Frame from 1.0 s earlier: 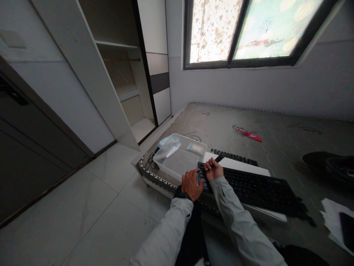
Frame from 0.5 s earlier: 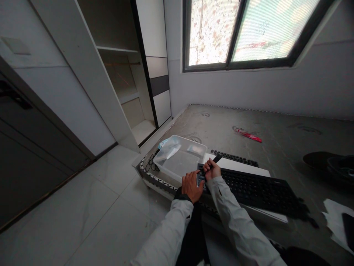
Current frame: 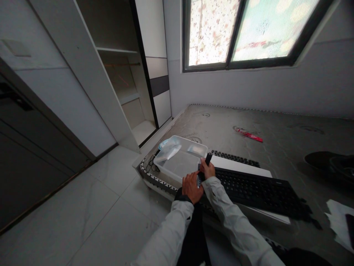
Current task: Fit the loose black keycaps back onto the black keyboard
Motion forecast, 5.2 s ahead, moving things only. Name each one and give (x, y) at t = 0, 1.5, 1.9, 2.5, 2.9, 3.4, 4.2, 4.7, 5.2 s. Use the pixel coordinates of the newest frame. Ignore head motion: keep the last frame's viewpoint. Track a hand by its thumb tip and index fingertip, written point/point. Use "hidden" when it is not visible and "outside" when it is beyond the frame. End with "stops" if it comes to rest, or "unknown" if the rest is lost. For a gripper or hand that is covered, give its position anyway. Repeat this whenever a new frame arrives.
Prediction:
black-handled prying tool: (206, 162) (205, 171) (206, 172) (214, 167) (218, 164) (211, 166) (205, 173) (204, 172) (209, 166)
right hand: (201, 159)/(203, 164) (198, 167)/(202, 175) (198, 168)/(203, 176) (208, 162)/(210, 170) (212, 157)/(214, 168) (206, 160)/(207, 169) (198, 168)/(202, 177) (198, 168)/(201, 176) (201, 163)/(203, 171)

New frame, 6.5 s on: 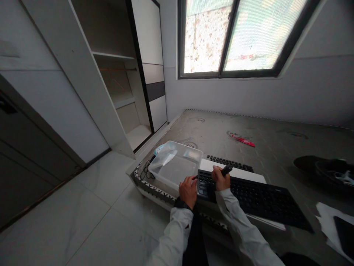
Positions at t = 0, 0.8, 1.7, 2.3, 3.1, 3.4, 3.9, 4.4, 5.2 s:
black-handled prying tool: (223, 172) (264, 187) (276, 189) (277, 190) (280, 190) (276, 190) (290, 192) (315, 202) (314, 208)
small black keycap: (195, 178) (196, 178) (197, 177) (198, 177) (199, 179) (197, 180) (198, 180) (197, 176) (221, 153)
left hand: (196, 180)/(196, 178) (193, 179)/(197, 182) (195, 178)/(198, 180) (195, 179)/(199, 181) (201, 181)/(197, 178) (199, 180)/(195, 180) (201, 180)/(194, 178) (201, 178)/(193, 175) (220, 156)/(218, 154)
right hand: (214, 167)/(217, 177) (249, 181)/(255, 192) (262, 184)/(262, 191) (263, 184)/(266, 194) (269, 186)/(270, 193) (267, 187)/(265, 187) (282, 189)/(276, 189) (307, 198)/(304, 203) (304, 202)/(302, 214)

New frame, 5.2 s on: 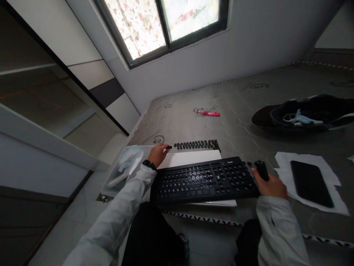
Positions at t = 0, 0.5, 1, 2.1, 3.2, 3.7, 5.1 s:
black keyboard: (203, 182) (209, 184) (209, 183) (209, 183) (206, 183) (203, 184) (195, 185)
black-handled prying tool: (262, 171) (261, 172) (260, 171) (260, 171) (260, 170) (267, 172) (215, 177)
right hand: (251, 169)/(255, 179) (249, 168)/(255, 181) (248, 168)/(255, 181) (248, 167)/(254, 181) (248, 168)/(254, 180) (251, 166)/(260, 179) (209, 168)/(214, 178)

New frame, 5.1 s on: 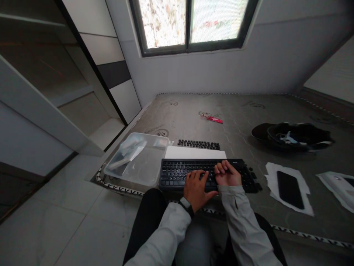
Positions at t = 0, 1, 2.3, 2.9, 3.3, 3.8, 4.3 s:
black-handled prying tool: (229, 169) (228, 168) (222, 162) stops
left hand: (217, 194)/(210, 173) (217, 192)/(209, 172) (214, 186)/(208, 172) stops
right hand: (225, 161)/(228, 170) (224, 161)/(227, 169) (214, 158)/(217, 167) (211, 159)/(216, 168) (212, 159)/(217, 167) stops

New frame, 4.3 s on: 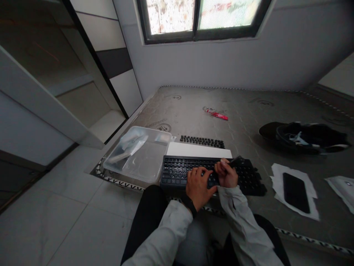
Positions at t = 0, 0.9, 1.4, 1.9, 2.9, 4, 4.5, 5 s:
black-handled prying tool: (230, 165) (223, 166) (222, 177) (244, 168) (226, 168) (236, 161) (239, 162) (241, 163)
left hand: (217, 188)/(214, 173) (211, 180)/(213, 174) (211, 178)/(212, 174) (212, 179)/(214, 172) (212, 179)/(214, 172) (206, 177)/(211, 175) stops
right hand: (221, 161)/(224, 170) (215, 161)/(218, 171) (208, 169)/(214, 180) (234, 159)/(237, 175) (217, 172)/(219, 170) (222, 163)/(219, 161) (223, 167)/(219, 162) (224, 169)/(223, 165)

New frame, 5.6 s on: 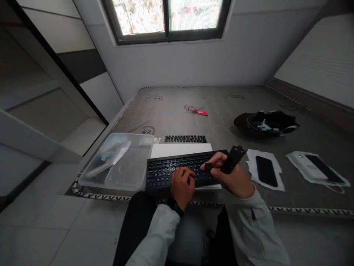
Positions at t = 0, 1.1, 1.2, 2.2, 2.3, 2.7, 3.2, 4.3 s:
black-handled prying tool: (232, 160) (239, 154) (238, 153) (242, 157) (228, 158) (205, 167) (204, 170) (218, 154)
black keycap: (208, 167) (219, 156) (219, 156) (217, 165) (217, 165) (207, 172) (196, 178) (192, 179)
left hand: (190, 177)/(194, 176) (192, 178)/(196, 180) (193, 178)/(196, 180) (192, 177)/(196, 178) (192, 176)/(195, 175) (197, 177)/(198, 173) (201, 180)/(197, 178) (196, 178)/(193, 176)
right hand: (210, 171)/(210, 164) (221, 156)/(216, 155) (221, 156)/(215, 156) (238, 158)/(225, 172) (222, 162)/(213, 168) (198, 172)/(196, 176) (197, 173)/(200, 183) (220, 152)/(211, 159)

